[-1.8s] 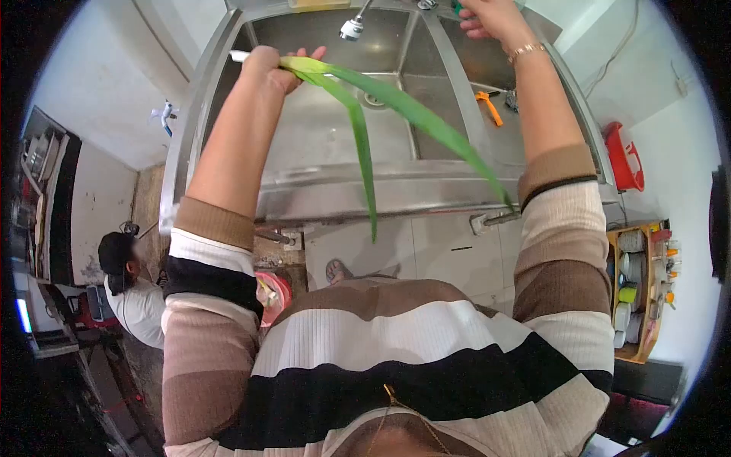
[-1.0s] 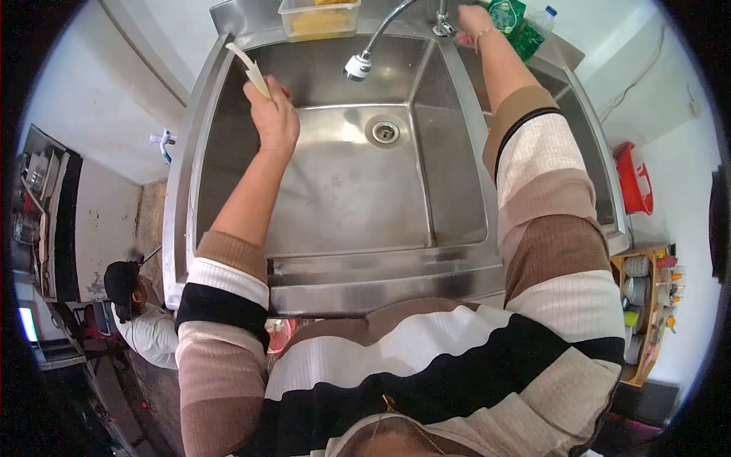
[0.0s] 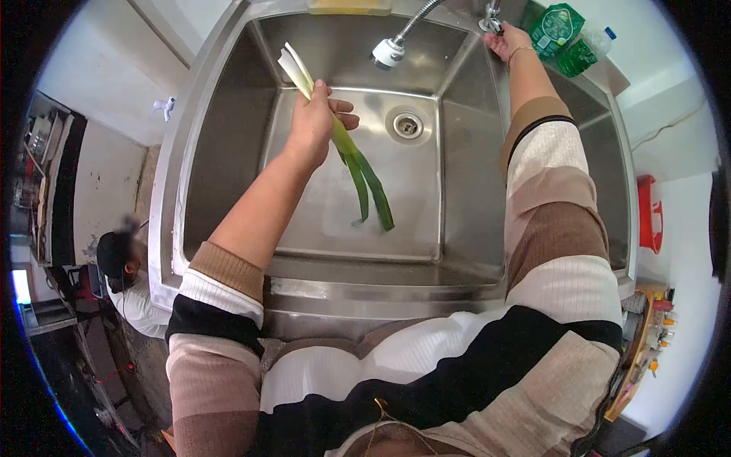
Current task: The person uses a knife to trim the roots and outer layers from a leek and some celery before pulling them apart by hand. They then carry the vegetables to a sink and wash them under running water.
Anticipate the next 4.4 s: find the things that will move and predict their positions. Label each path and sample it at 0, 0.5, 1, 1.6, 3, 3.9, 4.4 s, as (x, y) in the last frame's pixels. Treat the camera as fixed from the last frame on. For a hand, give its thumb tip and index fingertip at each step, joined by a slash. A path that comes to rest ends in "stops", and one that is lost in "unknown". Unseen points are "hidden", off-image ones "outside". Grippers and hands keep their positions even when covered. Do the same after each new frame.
green and white leek leaves: (342, 141) (348, 151) (364, 149) (356, 154) (377, 138) (370, 124) (338, 87)
left hand: (321, 81)/(331, 93) (335, 93)/(338, 106) (369, 93)/(365, 101) (372, 99)/(376, 103) (362, 73)/(378, 82) (353, 69)/(353, 74) (291, 39)/(292, 38)
right hand: (499, 22)/(492, 25) (494, 27)/(509, 24) (372, 103)/(380, 118) (354, 86)/(353, 90) (362, 73)/(358, 80) (344, 90)/(346, 95) (343, 98)/(349, 111)

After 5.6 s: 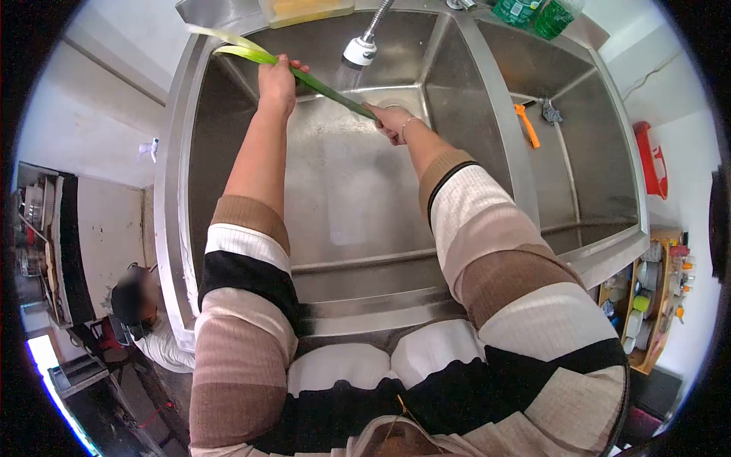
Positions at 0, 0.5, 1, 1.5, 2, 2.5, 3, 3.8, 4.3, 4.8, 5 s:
green and white leek leaves: (294, 71) (273, 61) (360, 121) (344, 133) (346, 136) (348, 141) (366, 139) (367, 137) (320, 100) (288, 77) (276, 80)
left hand: (284, 55)/(288, 58) (268, 44)/(270, 45) (351, 97)/(356, 106) (323, 99)/(324, 104) (325, 109)/(329, 110) (337, 105)/(344, 107) (328, 81)/(343, 94) (331, 85)/(332, 86) (325, 83)/(330, 88) (271, 56)/(280, 61) (251, 52)/(262, 59)
right hand: (365, 105)/(374, 128) (340, 100)/(339, 103) (346, 103)/(339, 117) (337, 102)/(339, 106) (341, 99)/(342, 105) (340, 100)/(344, 98) (331, 91)/(332, 109) (329, 97)/(332, 117) (319, 112)/(319, 109) (367, 135)/(373, 148) (375, 121)/(387, 125)

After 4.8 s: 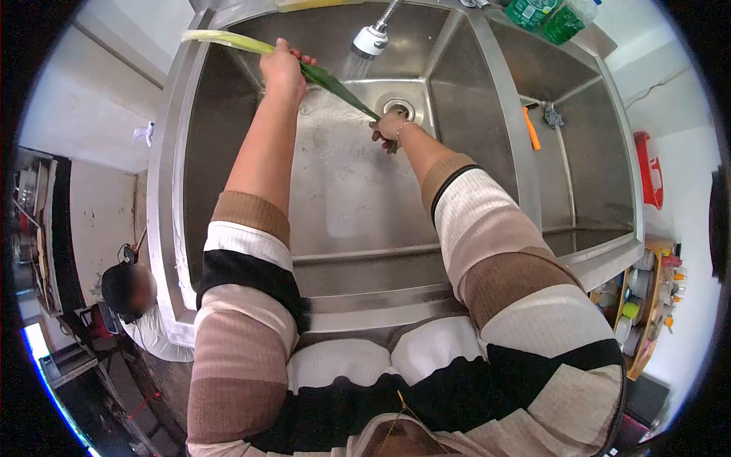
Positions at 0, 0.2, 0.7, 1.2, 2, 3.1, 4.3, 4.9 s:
green and white leek leaves: (295, 63) (281, 65) (340, 143) (340, 144) (338, 151) (332, 146) (392, 120) (410, 111)
left hand: (279, 39)/(288, 45) (260, 34)/(270, 42) (364, 117)/(358, 123) (353, 127)/(354, 129) (351, 113)/(357, 128) (361, 108)/(358, 110) (360, 104)/(364, 98) (351, 125)/(344, 134)
right hand: (370, 126)/(375, 140) (379, 113)/(391, 118) (343, 88)/(343, 92) (341, 77)/(341, 80) (339, 78)/(338, 84) (344, 81)/(344, 83) (361, 112)/(361, 109) (396, 119)/(409, 108)

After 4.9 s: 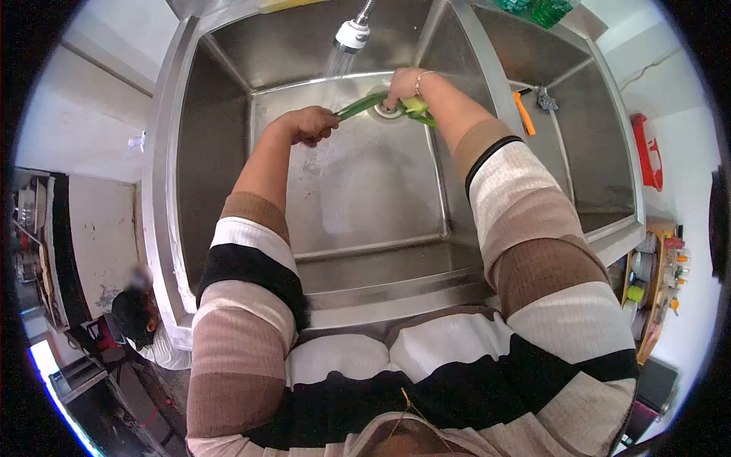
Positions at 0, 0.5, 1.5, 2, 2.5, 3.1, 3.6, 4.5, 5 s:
green and white leek leaves: (400, 104) (399, 112) (322, 99) (304, 94) (254, 119) (208, 178) (231, 193) stops
left hand: (341, 122)/(334, 132) (309, 134)/(290, 141) (364, 121)/(338, 68) (278, 18)/(302, 30) (177, 47)/(199, 56) (159, 99)/(182, 121) (202, 139)/(225, 156) (209, 137)/(236, 165) (212, 135)/(235, 164)
right hand: (386, 113)/(399, 101) (408, 127)/(408, 111) (255, 2)/(254, 20) (267, 31)/(275, 61) (267, 160)/(285, 161) (418, 131)/(422, 124) outside outside outside

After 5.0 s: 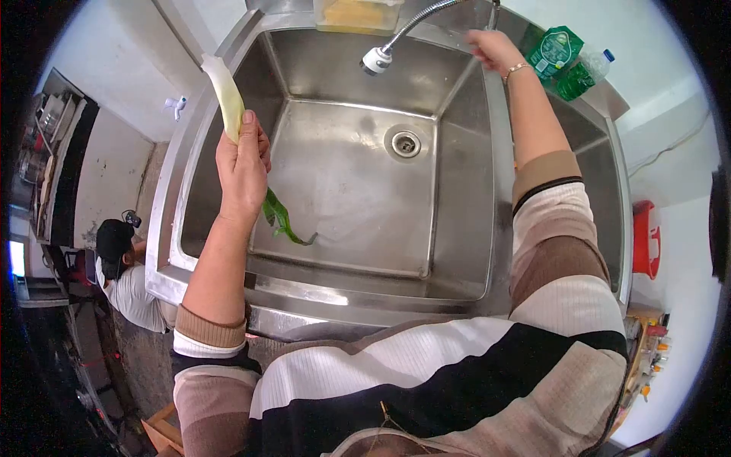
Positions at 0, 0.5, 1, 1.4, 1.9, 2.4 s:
green and white leek leaves: (249, 162) (246, 164) (257, 168) (250, 174) (277, 108) (317, 150)
flexible faucet spout with white spray head: (401, 32) (421, 49) (470, 82) (467, 89) stops
left hand: (248, 111)/(257, 141) (241, 110)/(251, 139) (255, 112)/(263, 141) (220, 105)/(240, 127) (146, 45)/(197, 38) (286, 101)/(298, 108)
right hand: (467, 37)/(473, 45) (419, 21)/(424, 29) (477, 55)/(482, 62) (492, 121)/(503, 88) (368, 156)/(385, 149) (405, 189)/(415, 186)

